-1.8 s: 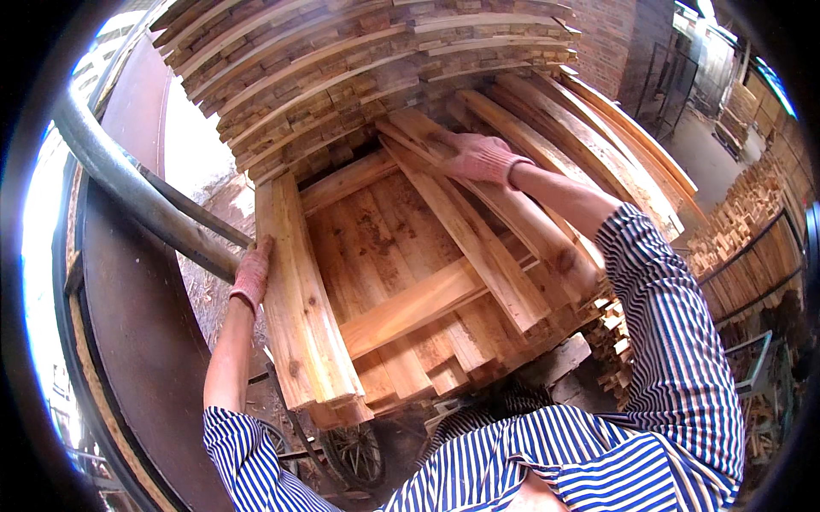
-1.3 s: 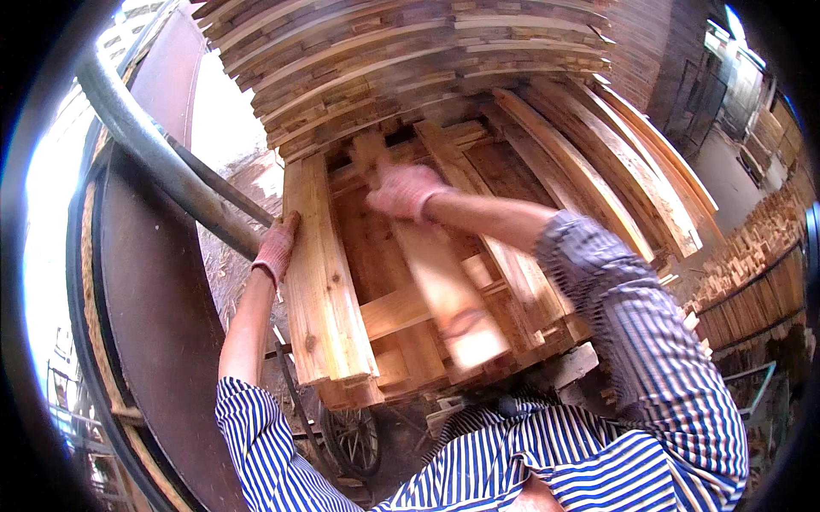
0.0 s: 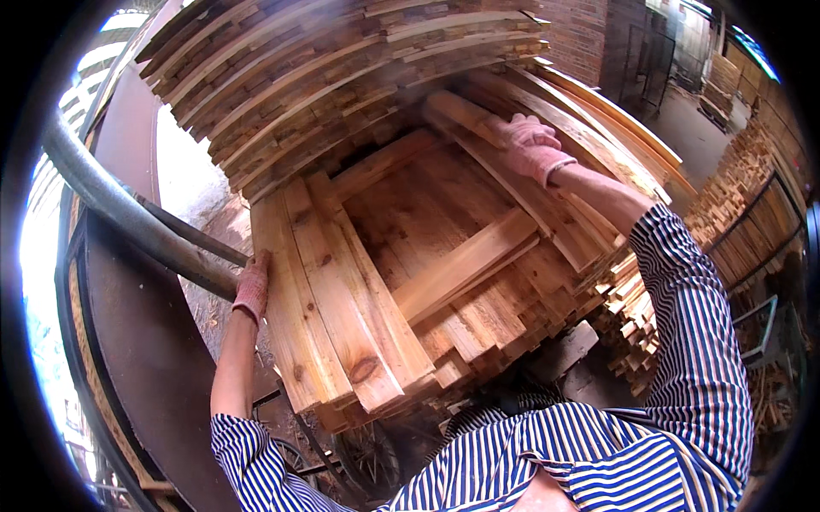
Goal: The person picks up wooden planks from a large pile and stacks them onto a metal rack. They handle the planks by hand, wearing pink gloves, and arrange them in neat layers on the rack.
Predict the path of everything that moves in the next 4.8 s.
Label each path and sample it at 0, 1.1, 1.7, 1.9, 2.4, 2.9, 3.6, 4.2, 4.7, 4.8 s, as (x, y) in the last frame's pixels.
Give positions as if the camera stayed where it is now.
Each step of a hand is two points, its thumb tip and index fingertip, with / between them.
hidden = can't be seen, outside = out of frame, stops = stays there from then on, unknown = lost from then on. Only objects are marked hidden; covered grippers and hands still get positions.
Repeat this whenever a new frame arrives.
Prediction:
tan wooden plank: (525, 169) (535, 171) (413, 267) (410, 261) hidden hidden (395, 261) stops
wide plank with yellowish end: hidden hidden hidden hidden (564, 158) (571, 160) (440, 260) (428, 254) stops
light brown wooden plank: hidden hidden hidden hidden hidden hidden (568, 135) (568, 135) (558, 162) (571, 153)
left hand: (263, 251)/(265, 257) (263, 255)/(264, 261) (259, 257)/(259, 262) (265, 258)/(269, 258) (312, 208)/(315, 208) (281, 229)/(283, 228) (264, 255)/(269, 258) (265, 260)/(271, 260) (255, 263)/(261, 265) (255, 263)/(259, 265)
right hand: (497, 155)/(504, 125) (485, 149)/(493, 129) (361, 216)/(383, 210) (378, 202)/(390, 188) (521, 137)/(532, 121) (522, 157)/(518, 135) (386, 202)/(397, 190) (378, 201)/(393, 182) (525, 149)/(531, 143) (525, 146)/(535, 135)

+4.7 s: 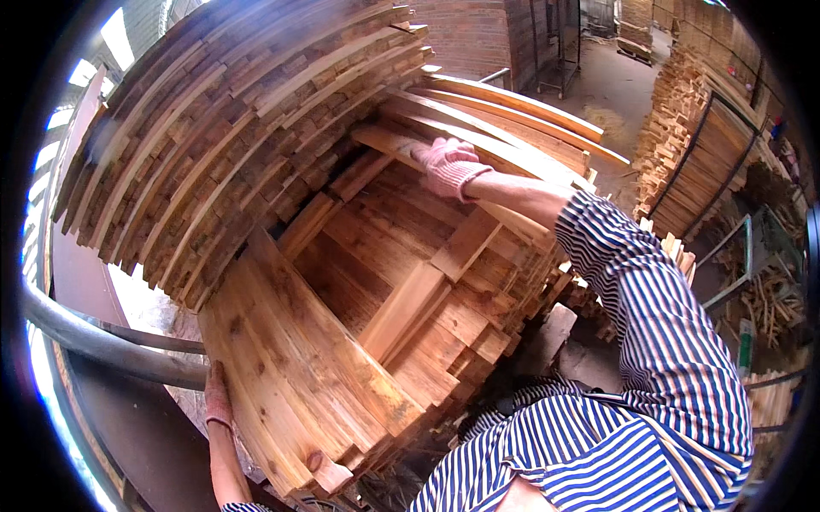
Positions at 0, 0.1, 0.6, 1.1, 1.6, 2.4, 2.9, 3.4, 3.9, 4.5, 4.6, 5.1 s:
light brown wooden plank: (464, 188) (481, 169) (417, 231) (370, 294) (370, 294) (370, 294) (370, 294) (370, 294) (370, 294) (370, 294) (370, 294) hidden
light brown wooden plank: hidden hidden hidden (514, 143) (512, 143) (398, 282) (387, 277) (387, 277) (387, 277) (387, 277) (387, 277) hidden
pale wooden plank: hidden hidden hidden hidden hidden (514, 145) (484, 152) (413, 247) stops
brown wooden plank: hidden hidden hidden hidden hidden (519, 121) (519, 121) (519, 121) (461, 187) (424, 243) stops
long pale wooden plank: hidden hidden hidden hidden hidden (546, 106) (546, 106) (546, 106) (546, 106) (546, 109) (546, 111) (525, 115)
left hand: (219, 348)/(227, 345) (219, 348)/(225, 346) (217, 359)/(224, 356) (220, 342)/(226, 335) (275, 237)/(278, 235) (221, 347)/(226, 344) (213, 360)/(218, 356) (219, 353)/(228, 348) stops
right hand: (442, 164)/(448, 154) (442, 160)/(450, 144) (399, 216)/(394, 192) (437, 146)/(424, 121) (448, 118)/(452, 106) (335, 250)/(368, 223) (462, 156)/(454, 139) (397, 175)/(402, 161) (417, 178)/(424, 170) (480, 113)/(488, 104) (484, 125)/(493, 116) (486, 121)/(475, 96)

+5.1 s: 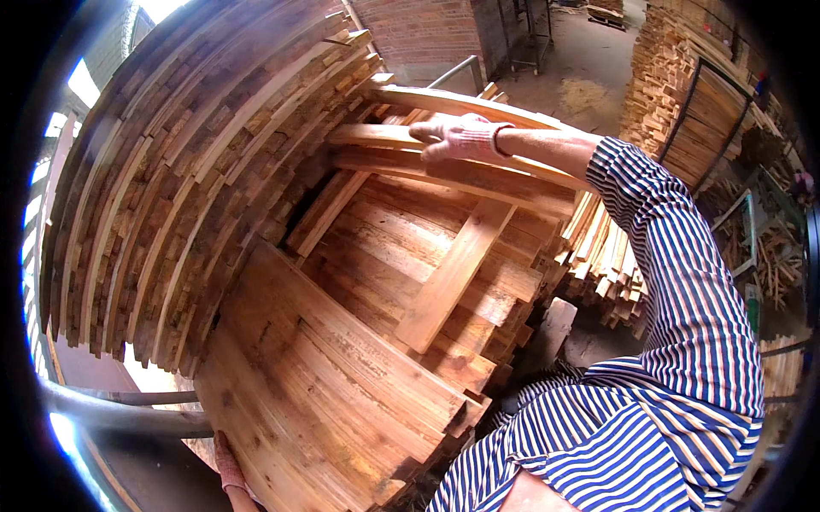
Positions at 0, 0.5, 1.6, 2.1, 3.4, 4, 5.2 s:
long pale wooden plank: (468, 147) (483, 216) (471, 231) (443, 254) (356, 397) (289, 422) hidden
reddish brown wooden plank: (455, 177) hidden (486, 217) (463, 235) (369, 323) hidden hidden
thick pale wooden plank: (480, 108) (480, 108) (480, 108) (480, 108) (398, 285) hidden hidden
left hand: (217, 430)/(224, 421) (223, 395)/(204, 383) (403, 149)/(404, 156) (347, 169)/(356, 171) (242, 343)/(251, 329) (180, 378)/(208, 353) (386, 296)/(350, 248)
right hand: (426, 158)/(412, 126) (406, 209)/(394, 183) (409, 172)/(406, 170) (391, 214)/(400, 183) (357, 273)/(351, 229) (297, 417)/(254, 368) (411, 241)/(385, 155)

